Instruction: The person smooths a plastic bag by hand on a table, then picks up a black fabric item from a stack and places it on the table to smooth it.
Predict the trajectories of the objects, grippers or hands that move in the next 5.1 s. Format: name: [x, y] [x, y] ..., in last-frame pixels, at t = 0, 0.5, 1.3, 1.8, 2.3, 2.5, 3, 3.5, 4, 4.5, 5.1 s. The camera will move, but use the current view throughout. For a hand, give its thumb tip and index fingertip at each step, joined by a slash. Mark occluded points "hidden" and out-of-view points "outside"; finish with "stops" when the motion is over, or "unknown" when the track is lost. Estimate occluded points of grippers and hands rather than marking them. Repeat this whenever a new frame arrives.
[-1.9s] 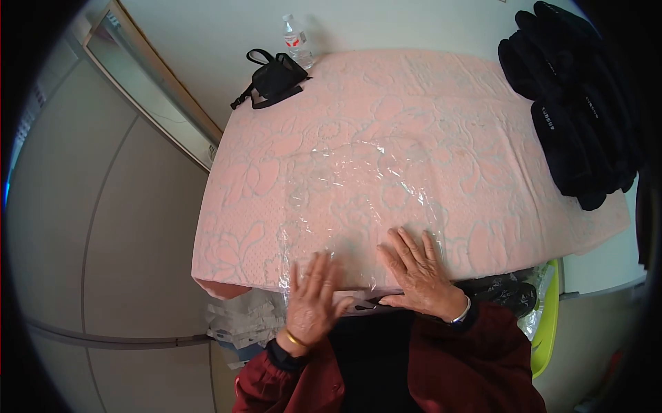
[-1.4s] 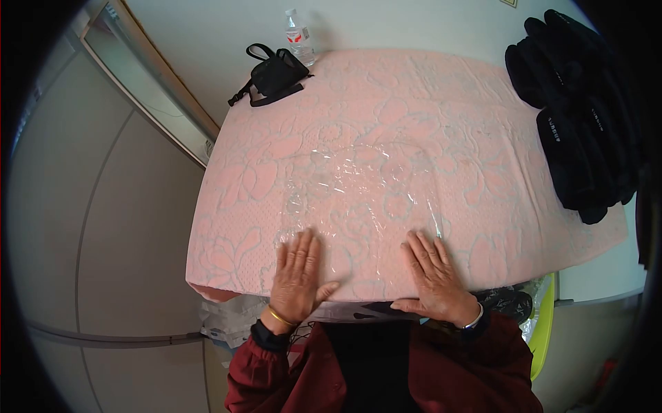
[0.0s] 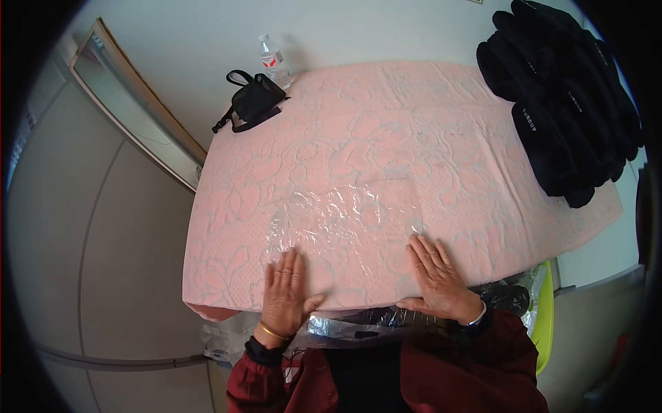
clear plastic bag with white handle strip: [350, 256] [349, 266] [344, 261] [339, 259] [344, 263] [342, 261] [345, 266] [361, 276] [371, 268] [376, 215] [494, 124]
left hand: [325, 296]/[298, 255] [297, 290]/[269, 256] [404, 278]/[389, 223] [305, 248]/[275, 210] [369, 249]/[348, 200] [313, 243]/[287, 200] [271, 270]/[249, 251] [285, 276]/[279, 274] [293, 282]/[292, 276] [274, 264]/[269, 237] [277, 267]/[273, 237]
right hand: [399, 307]/[412, 247] [414, 299]/[426, 238] [390, 273]/[398, 220] unknown

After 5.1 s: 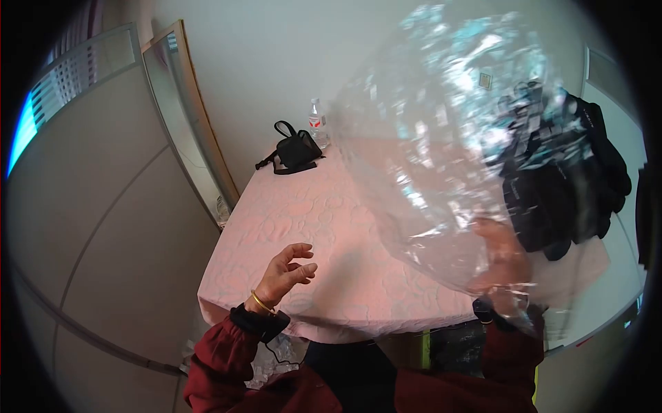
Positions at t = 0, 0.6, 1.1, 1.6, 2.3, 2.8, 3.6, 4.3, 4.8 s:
clear plastic bag with white handle strip: [455, 160] [360, 241] [365, 245] [367, 246] [366, 244] [365, 252] [358, 250] [360, 266] [360, 267]
left hand: [314, 266]/[311, 248] [268, 271]/[280, 274] [299, 294]/[292, 278] [299, 297]/[292, 281] [370, 316]/[355, 279] [329, 332]/[304, 294] [360, 318]/[341, 279] [328, 336]/[305, 301] [329, 338]/[310, 305]
right hand: [487, 289]/[479, 289] [423, 276]/[406, 276] [411, 310]/[405, 290] [423, 293]/[420, 274] [389, 323]/[402, 277] [404, 339]/[420, 296] [395, 316]/[408, 273] [403, 339]/[419, 295] [389, 326]/[398, 283]

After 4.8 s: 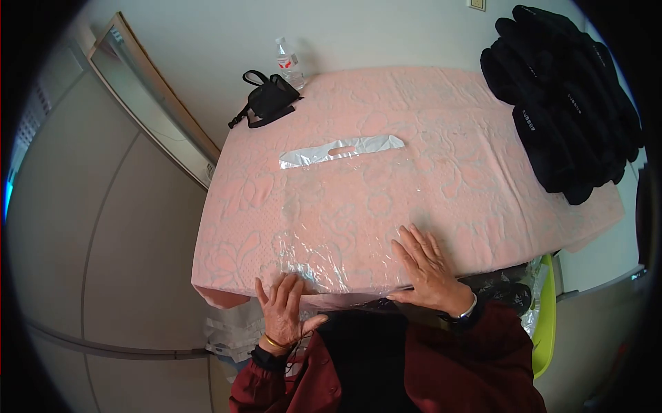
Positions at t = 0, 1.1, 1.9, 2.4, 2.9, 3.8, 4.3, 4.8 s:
clear plastic bag with white handle strip: [352, 227] [359, 237] [358, 239] [359, 235] [360, 233] [371, 201] [342, 191] [360, 187]
left hand: [327, 313]/[301, 279] [323, 299]/[292, 264] [344, 289]/[316, 246] [307, 278]/[280, 250] [290, 297]/[273, 282] [299, 295]/[276, 268] [285, 257]/[279, 235] [328, 283]/[323, 257]
right hand: [392, 295]/[399, 243] [403, 323]/[414, 266] [401, 301]/[402, 249] [419, 270]/[432, 229] [449, 263]/[454, 237] [448, 204]/[447, 193] [408, 270]/[404, 242] [437, 258]/[436, 241]

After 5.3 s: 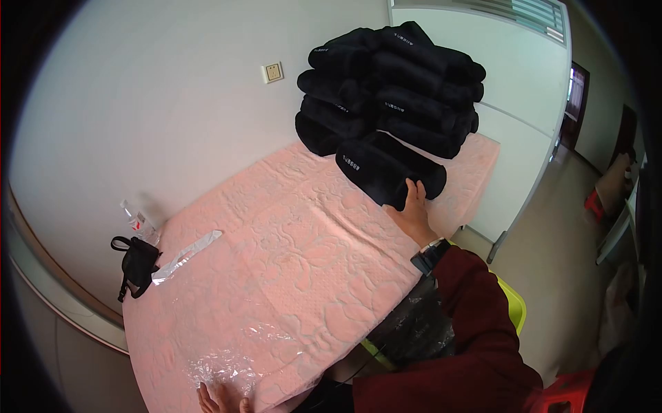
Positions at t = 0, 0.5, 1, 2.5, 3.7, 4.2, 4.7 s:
clear plastic bag with white handle strip: [228, 318] [223, 321] [236, 346] [203, 319] stops
black fabric sleeve with white lettering: [373, 173] [375, 173] [250, 284] [256, 379] [242, 369] [245, 370] [251, 368]
left hand: [245, 398]/[216, 383] [246, 396]/[215, 382] [238, 405]/[200, 388] outside/[214, 410] [249, 394]/[204, 369] [245, 404]/[202, 370] [238, 409]/[195, 378]
right hand: [386, 208]/[409, 178] [396, 200]/[415, 176] [330, 283]/[306, 244] [317, 378]/[278, 345] [263, 386]/[223, 355] [285, 369]/[247, 330] [300, 362]/[254, 325]

